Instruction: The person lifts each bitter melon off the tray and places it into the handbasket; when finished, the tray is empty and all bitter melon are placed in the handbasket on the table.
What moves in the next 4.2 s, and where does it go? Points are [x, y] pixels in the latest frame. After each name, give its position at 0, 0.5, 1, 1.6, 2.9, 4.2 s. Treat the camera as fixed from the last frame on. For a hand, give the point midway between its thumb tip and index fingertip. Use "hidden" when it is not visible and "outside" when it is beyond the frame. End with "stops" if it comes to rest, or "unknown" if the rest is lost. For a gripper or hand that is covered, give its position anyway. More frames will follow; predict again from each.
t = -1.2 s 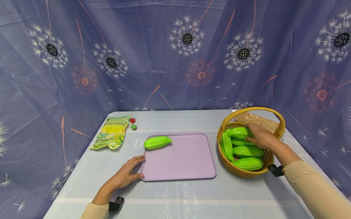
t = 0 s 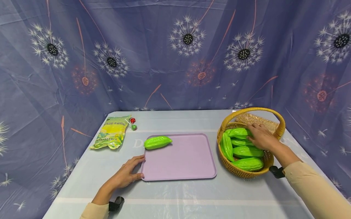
right hand: [247, 133] [246, 132] [247, 133] [243, 130] [195, 146] [163, 143]

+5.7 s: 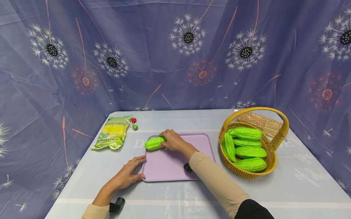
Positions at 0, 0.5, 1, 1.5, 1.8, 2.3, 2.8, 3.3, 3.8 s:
green bitter melon: [158, 143] [157, 144] [164, 142] [175, 142] [184, 143] [207, 144] [233, 144] [245, 143] [248, 143]
right hand: [158, 142] [159, 142] [167, 141] [179, 141] [189, 142] [213, 144] [240, 145] [252, 143] [256, 142]

